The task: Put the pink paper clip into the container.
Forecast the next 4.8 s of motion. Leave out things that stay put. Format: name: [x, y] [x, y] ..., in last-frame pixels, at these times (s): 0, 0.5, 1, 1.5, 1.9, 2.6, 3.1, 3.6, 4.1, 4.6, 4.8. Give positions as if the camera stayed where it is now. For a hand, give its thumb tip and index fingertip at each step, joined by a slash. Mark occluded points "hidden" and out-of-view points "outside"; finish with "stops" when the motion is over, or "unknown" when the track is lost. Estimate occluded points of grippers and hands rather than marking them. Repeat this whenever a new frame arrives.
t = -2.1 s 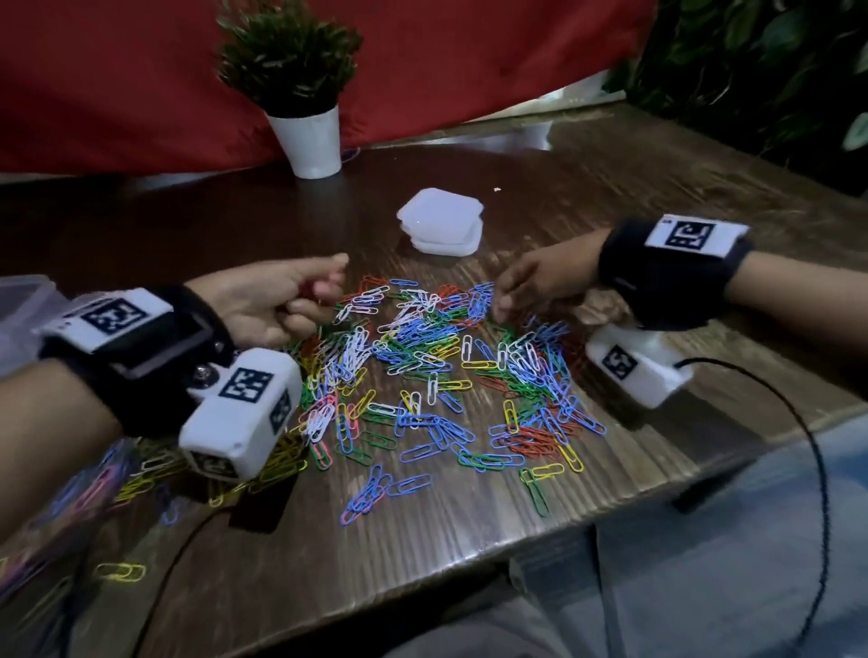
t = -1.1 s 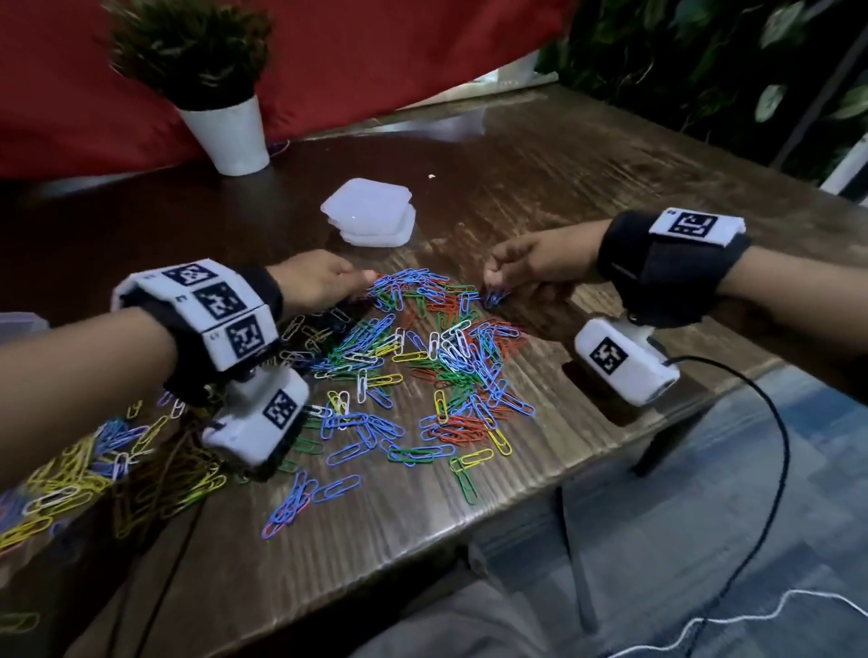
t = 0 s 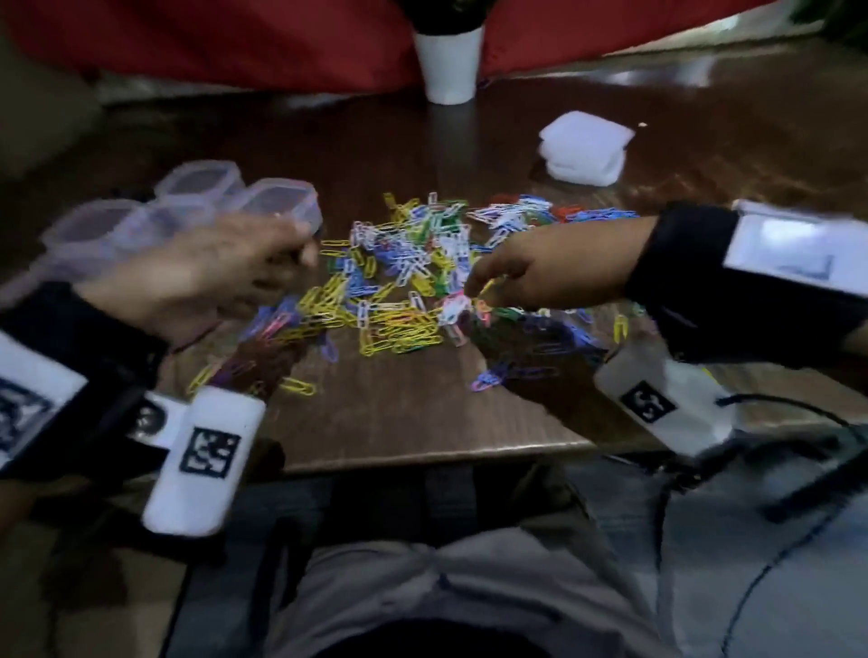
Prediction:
bunch of pink paper clips: hidden hidden hidden hidden hidden hidden [379, 271] [359, 271] [299, 319] [238, 313] [113, 349]
left hand: [317, 230]/[324, 272] [309, 324]/[326, 331] [323, 316]/[347, 327] [414, 303]/[437, 311] [462, 329]/[475, 316] [449, 245]/[419, 282] [415, 254]/[408, 265] [394, 249]/[373, 252] [306, 282]/[298, 290] [251, 273]/[242, 274] [139, 301]/[114, 312]
right hand: [481, 285]/[461, 292] [464, 293]/[467, 283] [479, 262]/[514, 267] [517, 254]/[522, 271] [493, 290]/[491, 281] [485, 263]/[539, 277] [485, 321]/[518, 312] [505, 288]/[535, 279] [428, 248]/[439, 240] [386, 308]/[405, 301] [410, 259]/[419, 265]

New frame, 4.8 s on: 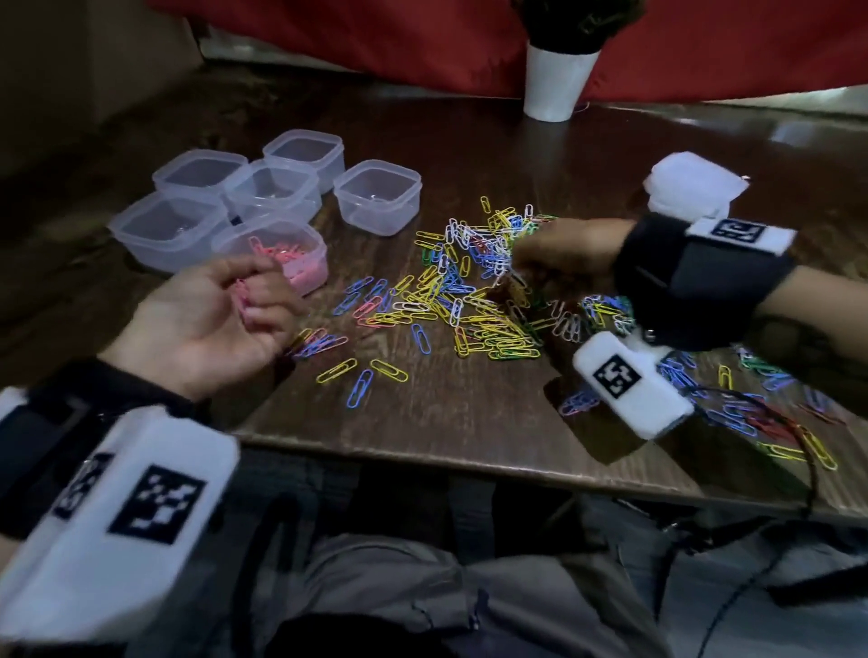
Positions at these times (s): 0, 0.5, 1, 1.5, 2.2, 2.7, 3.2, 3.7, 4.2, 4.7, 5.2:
bunch of pink paper clips: [241, 298] [260, 300] [275, 302] [287, 303] [251, 323] [314, 319] [319, 296] [232, 209] [257, 258] hidden hidden
left hand: [277, 257]/[247, 262] [327, 338]/[310, 327] [307, 346]/[306, 339] [316, 352]/[307, 342] [284, 292]/[273, 303] [315, 273]/[330, 268] [309, 246]/[331, 234] [238, 171]/[270, 182] [242, 174]/[250, 193] [334, 340]/[313, 338] [303, 359]/[301, 333]
right hand: [511, 266]/[527, 274] [396, 258]/[386, 277] [360, 318]/[364, 310] [391, 268]/[393, 272] [329, 341]/[334, 339] [307, 259]/[324, 276] [265, 253]/[293, 253] [297, 113]/[306, 129] [377, 188]/[369, 192] [358, 326]/[375, 314] [400, 309]/[390, 297]

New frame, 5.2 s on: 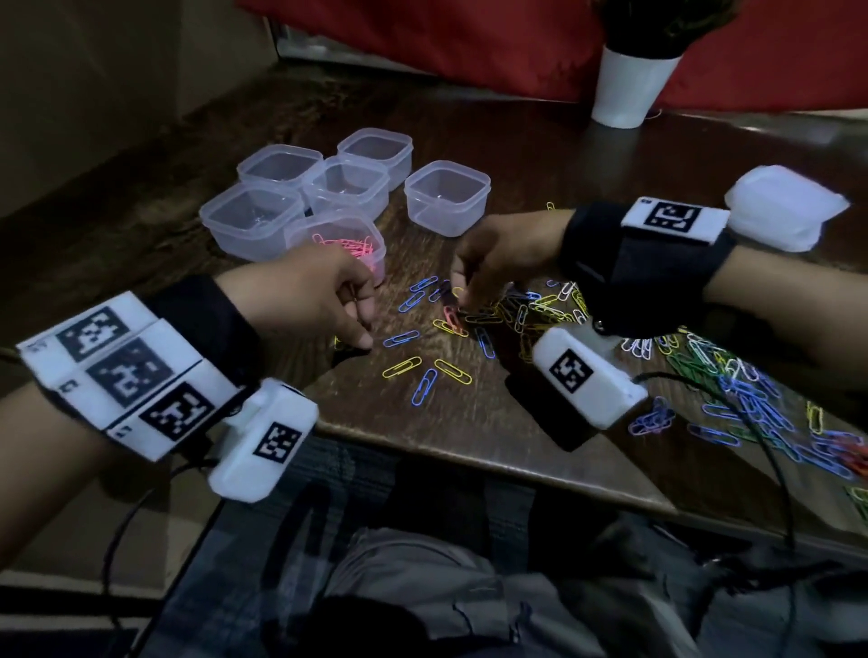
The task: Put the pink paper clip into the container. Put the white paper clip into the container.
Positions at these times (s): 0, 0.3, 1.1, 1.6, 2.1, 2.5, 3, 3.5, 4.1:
clear container of pink paper clips: [340, 246] [340, 246] [338, 261] [359, 256] [484, 221] [571, 149] [533, 162] [520, 159] [520, 159]
left hand: [370, 353]/[370, 327] [356, 336]/[365, 321] [334, 235]/[319, 236] [352, 266]/[354, 262] [462, 236]/[461, 231] [552, 157]/[546, 153] [528, 162]/[531, 145] [539, 298]/[559, 276] [494, 250]/[495, 260]
right hand: [466, 311]/[458, 299] [440, 318]/[455, 301] [409, 184]/[409, 189] [625, 119]/[621, 126] [812, 302]/[802, 311] [761, 361]/[737, 340] [722, 299]/[715, 303] [651, 324]/[619, 272] [552, 288]/[537, 252]

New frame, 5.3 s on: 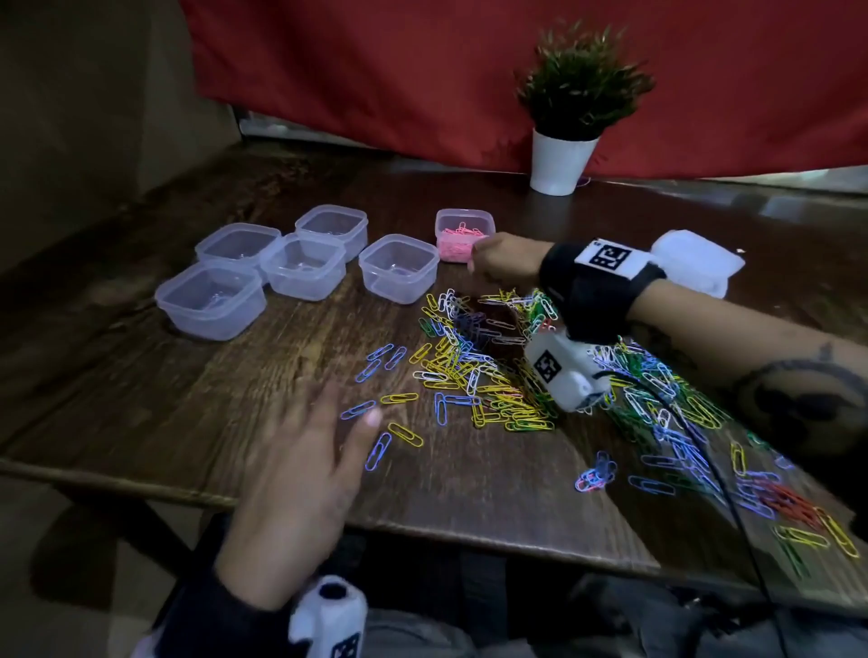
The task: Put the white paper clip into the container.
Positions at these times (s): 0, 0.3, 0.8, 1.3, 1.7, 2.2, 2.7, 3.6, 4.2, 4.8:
empty clear plastic container: [399, 267] [392, 263] [327, 320] [304, 304] stops
bunch of white paper clips: hidden hidden hidden hidden hidden hidden [503, 285] [575, 392] [614, 405] [603, 417]
left hand: [387, 417]/[353, 371] [489, 448]/[435, 361] [467, 412]/[414, 356] [449, 389]/[426, 330] [407, 366]/[396, 348] [433, 366]/[412, 351] [419, 311]/[408, 306] [583, 360]/[569, 371] [459, 301]/[463, 295] [464, 305]/[462, 299]
right hand: [469, 279]/[470, 280] [420, 258]/[426, 266] [370, 294]/[380, 311] [462, 298]/[448, 284] [450, 295]/[443, 288] [459, 307]/[462, 304] [506, 286]/[510, 287] [588, 340]/[568, 335] [637, 363]/[617, 351] [626, 371]/[605, 363]

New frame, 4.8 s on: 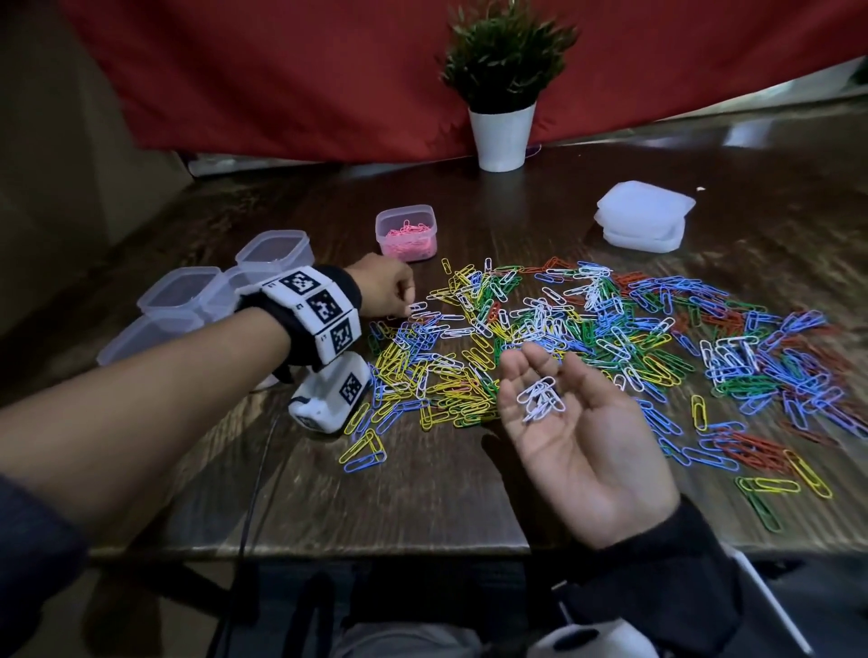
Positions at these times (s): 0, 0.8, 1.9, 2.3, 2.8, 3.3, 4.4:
bunch of white paper clips: [540, 399] [540, 396] [551, 406] [550, 406] [523, 376] [554, 402] [732, 376]
left hand: [411, 305]/[410, 299] [433, 309]/[434, 294] [464, 338]/[463, 318] [469, 321]/[457, 324] [537, 353]/[530, 360] [494, 266]/[496, 271] [520, 281]/[495, 273]
right hand: [560, 346]/[529, 343] [558, 353]/[533, 346] [571, 358]/[546, 355] [569, 358]/[543, 355] [561, 332]/[505, 319] [572, 342]/[559, 351] [742, 295]/[753, 346]

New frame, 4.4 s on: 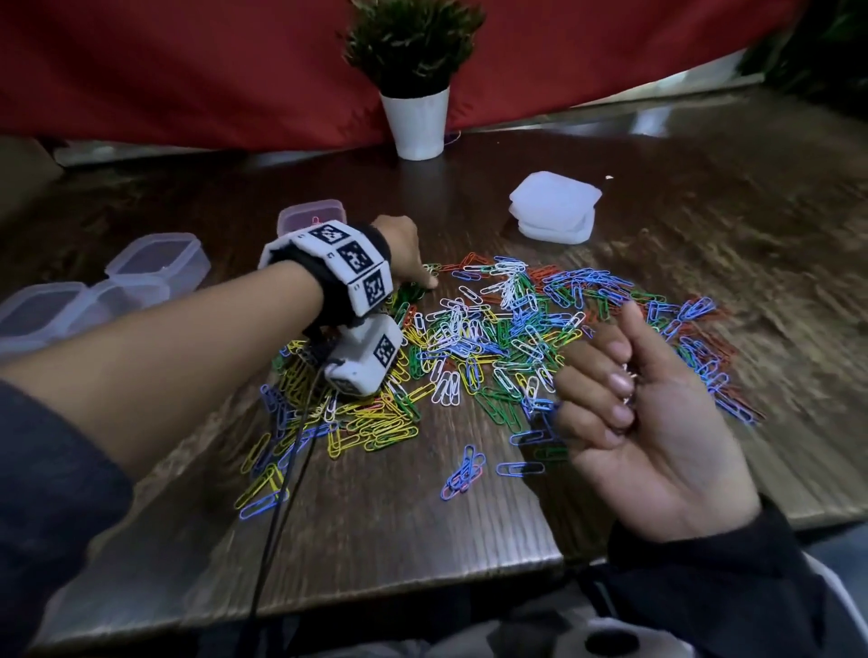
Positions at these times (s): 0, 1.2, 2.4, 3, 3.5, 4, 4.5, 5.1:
bunch of white paper clips: [627, 384] [643, 405] [589, 412] [607, 401] [597, 402] [591, 403] [526, 371] [500, 356]
left hand: [437, 280]/[412, 272] [469, 326]/[432, 325] [429, 264]/[429, 279] [470, 307]/[479, 286] [466, 298]/[441, 295] [461, 310]/[449, 306] [523, 336]/[490, 343] [508, 315]/[498, 300]
right hand: [634, 298]/[641, 356] [649, 323]/[662, 375] [591, 340]/[583, 365] [602, 337]/[599, 364] [592, 338]/[592, 361] [589, 338]/[587, 363] [552, 318]/[522, 320] [527, 311]/[486, 294]

